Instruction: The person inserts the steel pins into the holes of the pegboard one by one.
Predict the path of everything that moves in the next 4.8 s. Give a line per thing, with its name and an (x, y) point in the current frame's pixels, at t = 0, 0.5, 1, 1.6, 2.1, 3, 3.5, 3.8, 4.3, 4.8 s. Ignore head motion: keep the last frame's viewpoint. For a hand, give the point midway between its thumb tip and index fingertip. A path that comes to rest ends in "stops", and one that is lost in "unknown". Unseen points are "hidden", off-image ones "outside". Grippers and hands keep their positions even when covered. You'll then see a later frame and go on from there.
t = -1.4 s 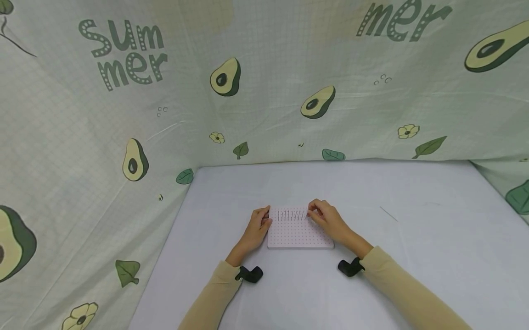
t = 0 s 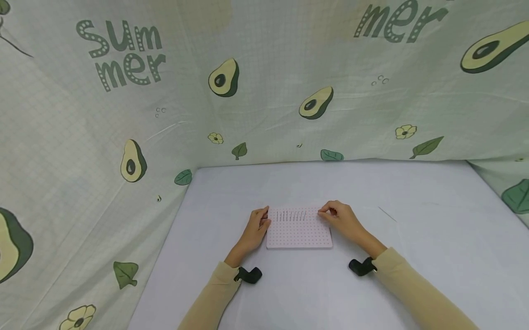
thin steel pin: (387, 214) (387, 214) hidden hidden hidden (382, 210) (383, 211) (382, 210) (381, 203) (369, 203)
right hand: (322, 216) (343, 211) (363, 206) (382, 204) (391, 206) (391, 213) (392, 215) (391, 214) (388, 206) (376, 199)

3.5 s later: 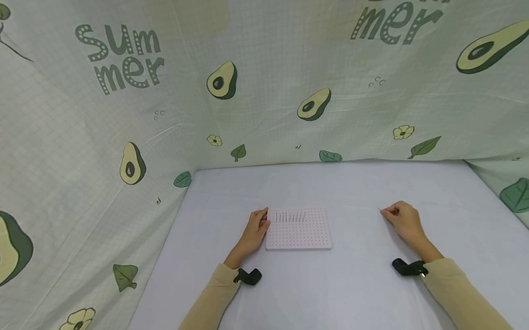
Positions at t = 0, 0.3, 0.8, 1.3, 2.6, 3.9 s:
thin steel pin: (381, 211) (380, 210) (379, 203) (367, 204) (318, 210) (307, 217)
right hand: (391, 215) (390, 215) (387, 206) (374, 200) (324, 208) (311, 218)

